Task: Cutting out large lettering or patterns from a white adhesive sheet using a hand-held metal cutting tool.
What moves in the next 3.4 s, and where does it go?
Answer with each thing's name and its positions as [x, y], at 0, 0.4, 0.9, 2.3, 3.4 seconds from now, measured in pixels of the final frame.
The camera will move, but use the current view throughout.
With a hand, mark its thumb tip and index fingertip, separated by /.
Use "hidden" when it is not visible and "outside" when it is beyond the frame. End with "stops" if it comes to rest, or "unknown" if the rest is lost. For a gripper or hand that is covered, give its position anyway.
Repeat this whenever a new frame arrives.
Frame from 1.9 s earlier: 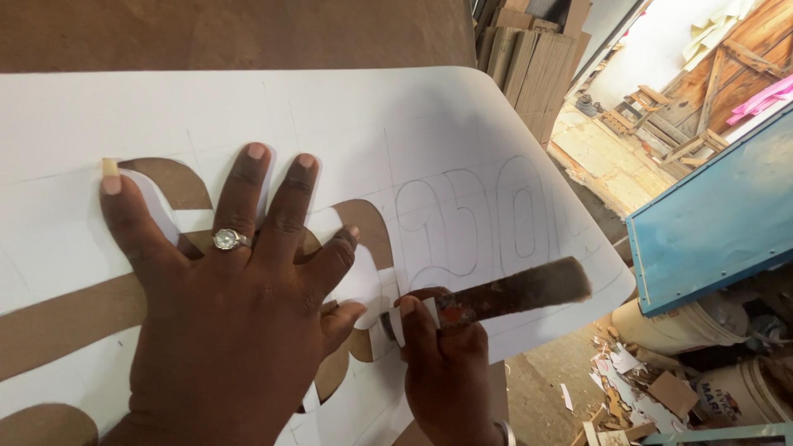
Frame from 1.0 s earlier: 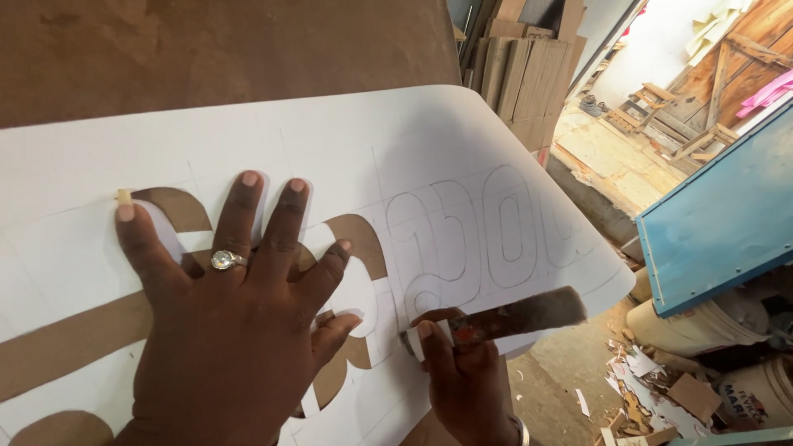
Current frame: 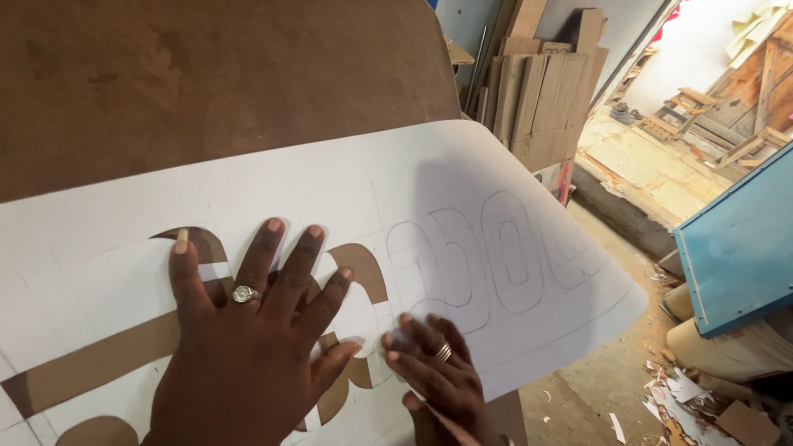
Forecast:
flat metal cutting blade: [456, 430] [501, 385] [508, 367] [510, 361] hidden
small white paper cutout: [377, 337] [377, 337] [396, 325] [406, 336] hidden
left hand: [356, 348]/[340, 273] [380, 373]/[363, 295] [386, 380]/[364, 372] [401, 356]/[389, 326] [393, 374]/[397, 310]
right hand: [410, 390]/[394, 350] [459, 361]/[432, 341] [461, 350]/[435, 335] [485, 347]/[448, 336] unknown

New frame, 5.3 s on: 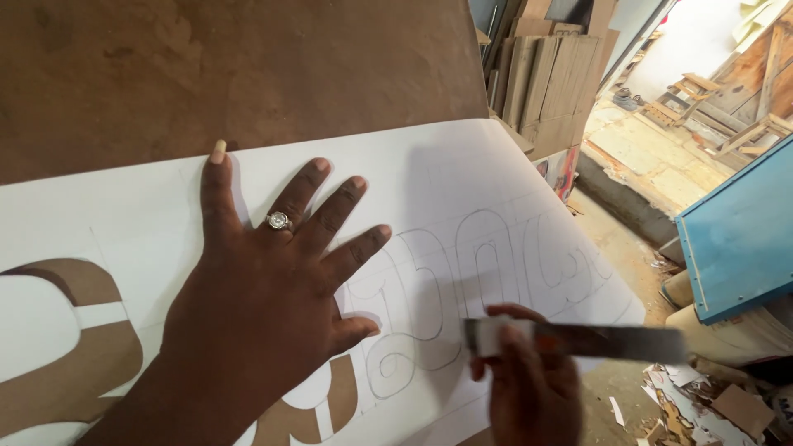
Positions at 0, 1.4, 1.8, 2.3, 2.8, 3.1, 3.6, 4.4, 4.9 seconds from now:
flat metal cutting blade: hidden outside [262, 414] [226, 248] [201, 249] [189, 242] [155, 234] [169, 226] [96, 225]
large white stencil sheet with lettering: [161, 273] [105, 288] outside outside stops
left hand: [376, 329]/[380, 229] [61, 279]/[66, 123] outside outside outside outside outside outside outside

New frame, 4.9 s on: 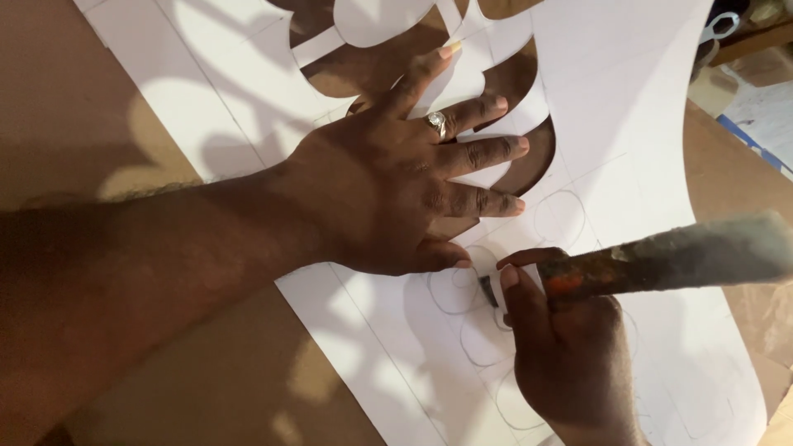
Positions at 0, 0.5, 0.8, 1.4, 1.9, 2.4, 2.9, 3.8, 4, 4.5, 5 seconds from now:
flat metal cutting blade: [629, 266] [632, 282] [632, 291] [623, 323] [643, 347] [638, 313] [633, 280] [623, 317] [617, 330] [683, 327] [670, 301]
right hand: [513, 270]/[501, 281] [511, 274]/[501, 286] [510, 281]/[499, 291] [497, 299]/[488, 312] [523, 306]/[515, 303] [515, 286]/[508, 287] [506, 269]/[496, 282] [496, 295]/[489, 304] [490, 307]/[482, 318] [552, 287]/[542, 287] [537, 274]/[525, 278]

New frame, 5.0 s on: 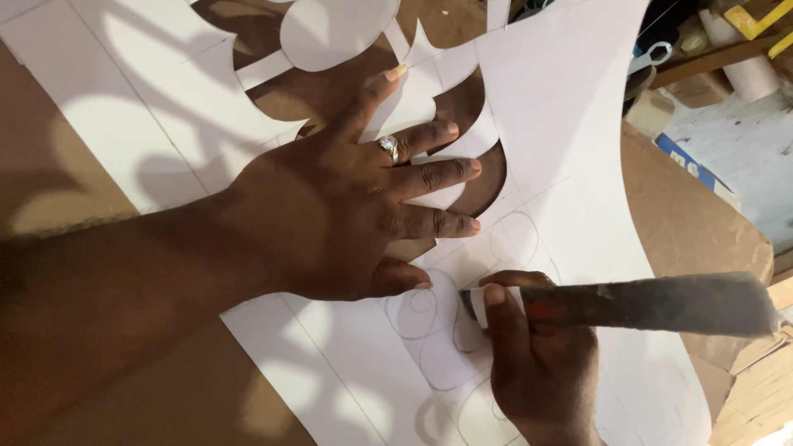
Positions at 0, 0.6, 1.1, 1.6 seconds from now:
flat metal cutting blade: [615, 306] [603, 265] [609, 286] [600, 314]
right hand: [494, 287]/[484, 291] [482, 277]/[482, 286] [490, 290]/[483, 309] [483, 307]/[480, 326]

